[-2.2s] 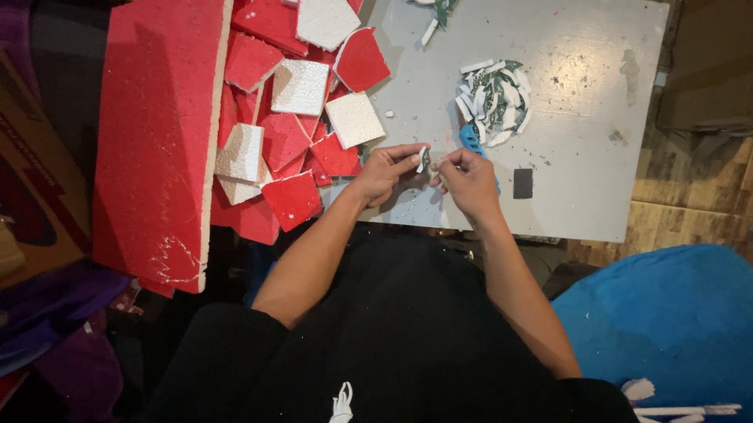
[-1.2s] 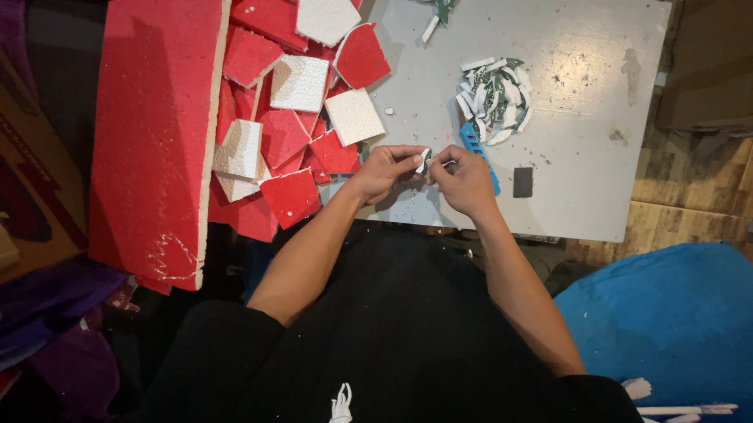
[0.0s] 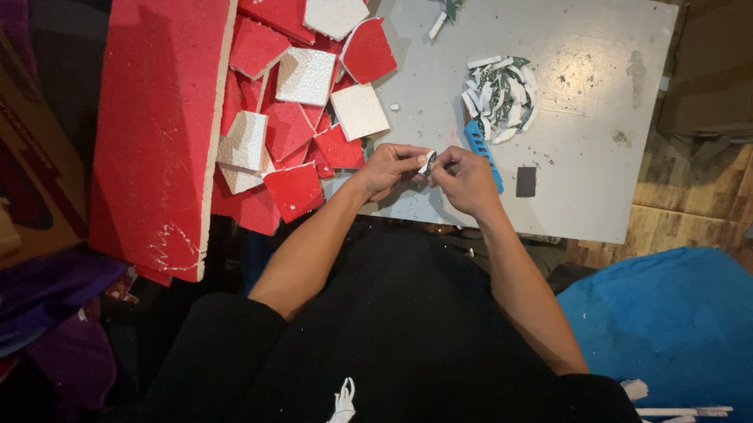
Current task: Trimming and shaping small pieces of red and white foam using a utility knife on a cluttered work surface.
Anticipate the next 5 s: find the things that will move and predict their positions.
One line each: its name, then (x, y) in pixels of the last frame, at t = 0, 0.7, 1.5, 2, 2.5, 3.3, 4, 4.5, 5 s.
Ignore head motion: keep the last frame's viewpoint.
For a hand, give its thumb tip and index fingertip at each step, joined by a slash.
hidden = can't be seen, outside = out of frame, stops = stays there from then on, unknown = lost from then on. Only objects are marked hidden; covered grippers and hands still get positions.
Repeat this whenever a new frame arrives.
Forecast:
green and white foam leaf: (427, 161) (427, 163) (424, 158) (416, 156) (419, 157) (490, 59) hidden hidden hidden
wooden stick tool: hidden hidden (487, 194) hidden hidden (463, 224) stops
narrow white foam piece: (438, 25) (438, 25) (438, 25) (438, 25) (438, 25) (438, 25) (438, 12) (437, 2) (402, 229)
left hand: (427, 162)/(430, 153) (429, 161)/(431, 152) (422, 159)/(428, 147) (414, 154)/(423, 139) (419, 157)/(426, 141) (496, 57)/(495, 43) (444, 28)/(455, 9) (428, 10)/(443, 8) (425, 115)/(420, 118)
right hand: (435, 169)/(434, 172) (434, 167)/(432, 169) (485, 145)/(485, 150) unknown

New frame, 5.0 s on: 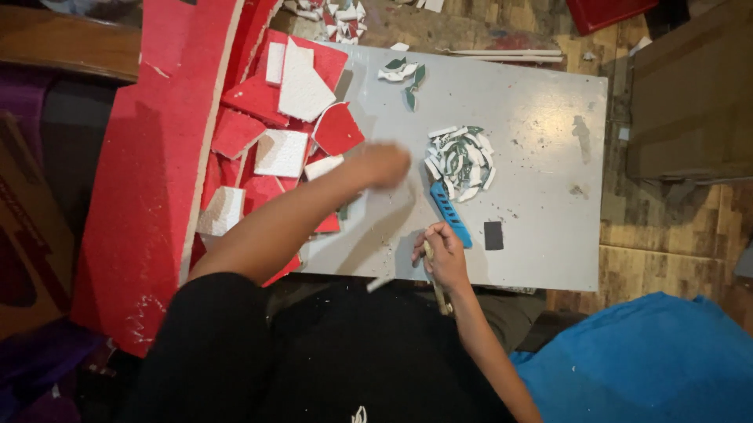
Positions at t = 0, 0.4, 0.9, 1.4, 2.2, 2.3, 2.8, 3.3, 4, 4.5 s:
green and white foam leaf: (411, 100) (408, 94) (404, 199) (397, 206) stops
wooden stick tool: (435, 280) (437, 279) (437, 277) (433, 253) (431, 242) (431, 242) (419, 219) hidden hidden hidden
left hand: (395, 176)/(392, 178) (402, 103)/(405, 102) (404, 188)/(408, 183) (401, 205)/(402, 188) (402, 199)/(400, 180) (402, 201)/(399, 179) (401, 200)/(402, 181) stops
right hand: (430, 229)/(426, 233) (429, 228)/(425, 232) (427, 229)/(425, 233) (420, 206)/(418, 208) (422, 194)/(421, 195) (420, 195)/(418, 196) (411, 196)/(410, 197) stops

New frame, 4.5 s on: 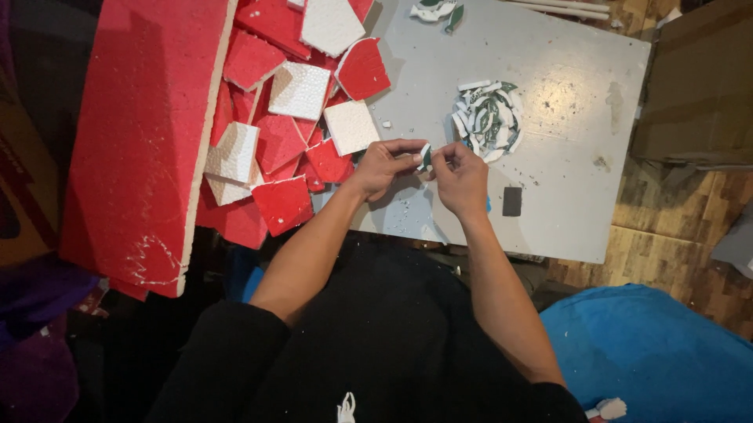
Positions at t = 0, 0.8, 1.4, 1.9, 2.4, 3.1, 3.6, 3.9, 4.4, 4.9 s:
right hand: (438, 157)/(434, 158) (437, 161)/(433, 162) (436, 165)/(429, 166) (439, 157)/(434, 159) (437, 162)/(432, 163) (438, 162)/(433, 162) (435, 164)/(431, 167) (430, 170)/(426, 172) (443, 166)/(444, 168) (449, 156)/(450, 160)

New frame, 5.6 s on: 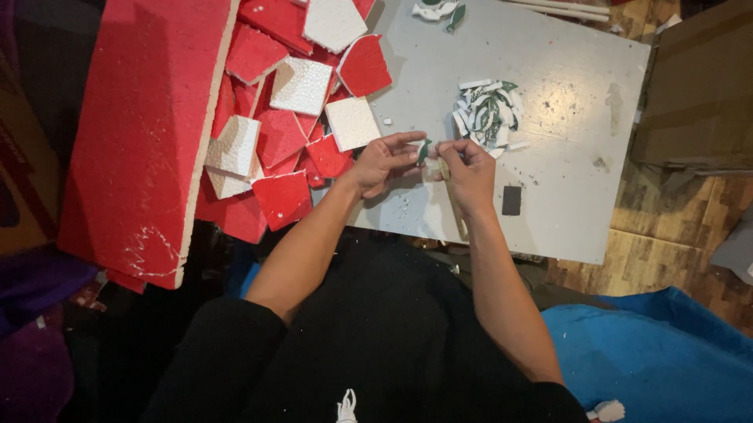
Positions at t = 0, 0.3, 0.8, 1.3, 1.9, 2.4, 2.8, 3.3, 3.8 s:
wooden stick tool: (451, 196) (437, 177) hidden hidden hidden hidden hidden hidden hidden
right hand: (441, 147)/(442, 151) (435, 152)/(430, 154) (436, 152)/(431, 153) (434, 154)/(430, 156) (436, 156)/(430, 158) (434, 159)/(428, 160) (431, 159)/(428, 160) stops

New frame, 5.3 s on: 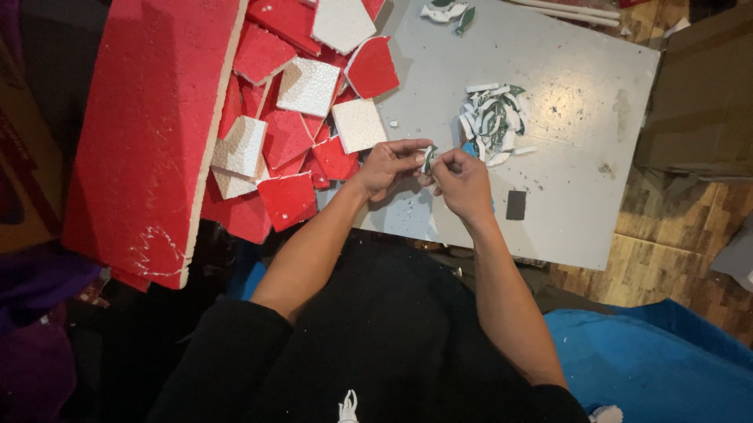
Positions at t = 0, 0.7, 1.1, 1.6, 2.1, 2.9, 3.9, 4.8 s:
wooden stick tool: (439, 188) (447, 200) (449, 204) (452, 210) (452, 212) (452, 209) (443, 227) (446, 225)
right hand: (434, 165)/(432, 167) (439, 168)/(434, 168) (434, 165)/(430, 166) (437, 164)/(435, 166) (432, 166)/(429, 167) (435, 171)/(431, 172) (449, 177)/(450, 182) (456, 180)/(453, 184)

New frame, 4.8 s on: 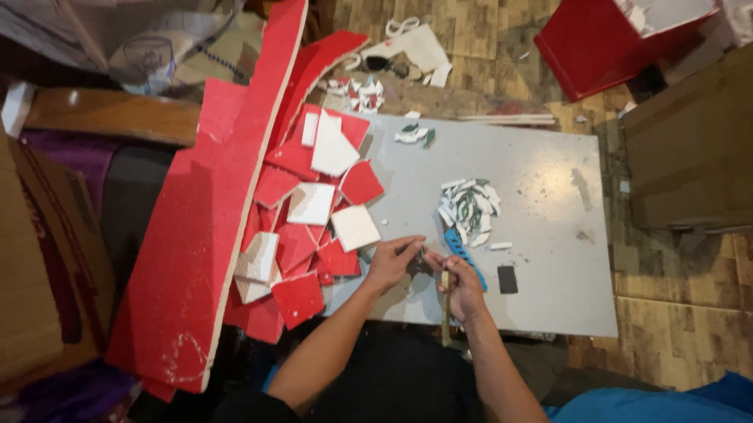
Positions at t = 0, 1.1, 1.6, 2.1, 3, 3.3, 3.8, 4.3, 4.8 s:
wooden stick tool: (446, 305) (451, 276) (433, 262) hidden hidden hidden hidden hidden hidden
right hand: (447, 262)/(445, 266) (437, 231)/(439, 233) (432, 241)/(431, 240) (430, 242)/(427, 242) (430, 245)/(426, 245) stops

